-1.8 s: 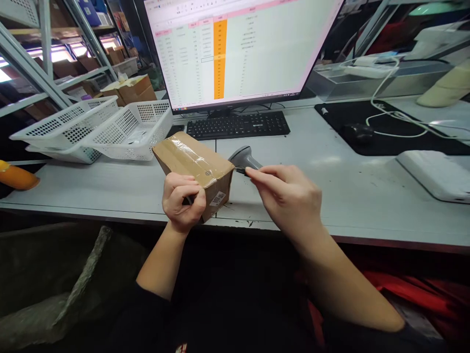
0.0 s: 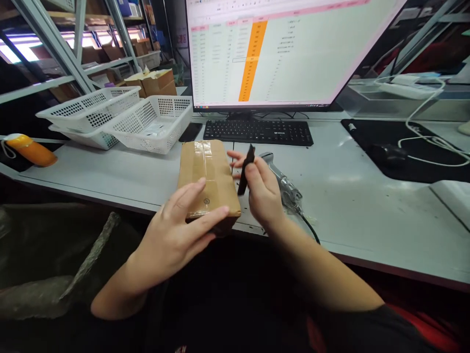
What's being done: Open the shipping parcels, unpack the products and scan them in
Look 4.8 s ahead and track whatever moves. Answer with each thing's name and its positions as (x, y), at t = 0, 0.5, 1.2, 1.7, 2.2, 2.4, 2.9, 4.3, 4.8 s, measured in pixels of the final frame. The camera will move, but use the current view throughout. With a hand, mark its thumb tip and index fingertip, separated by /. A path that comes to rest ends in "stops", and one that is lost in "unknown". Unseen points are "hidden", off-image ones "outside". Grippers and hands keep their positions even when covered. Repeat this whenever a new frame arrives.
brown cardboard shipping box: (206, 184) (211, 188) (206, 181) (205, 183) (216, 189) (220, 193) (213, 202) (223, 194) hidden
black pen-style knife: (246, 170) (255, 149) (246, 181) (251, 182) (336, 149) (340, 179) (346, 188) stops
light blue product box: hidden hidden hidden hidden hidden hidden hidden (225, 189) (222, 163)
left hand: (207, 238)/(226, 216) (183, 220)/(184, 194) (200, 217)/(196, 199) (200, 217)/(195, 201) (193, 215)/(193, 195) (197, 198)/(200, 177) (215, 173)/(222, 168) (198, 227)/(177, 194) unknown
right hand: (245, 157)/(232, 162) (255, 159)/(251, 164) (211, 188)/(202, 190) (214, 190)/(209, 193) (327, 154)/(324, 155) (327, 171)/(322, 169) (226, 191)/(218, 180) (270, 157)/(255, 144) (252, 168)/(230, 124)

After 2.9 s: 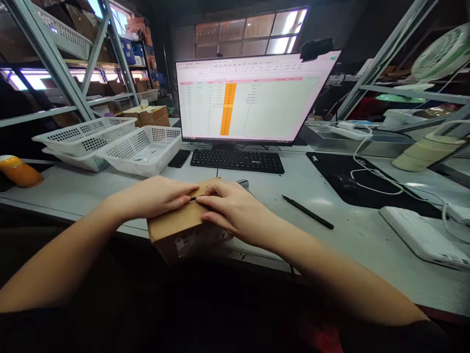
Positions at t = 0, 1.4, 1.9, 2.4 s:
brown cardboard shipping box: (189, 226) (203, 217) hidden hidden
light blue product box: hidden (205, 212) (196, 191) (191, 188)
left hand: (191, 199)/(200, 193) (178, 251)/(161, 217) unknown
right hand: (199, 215)/(195, 204) (237, 185)/(227, 174) (219, 196)/(202, 160) (213, 173)/(207, 178)

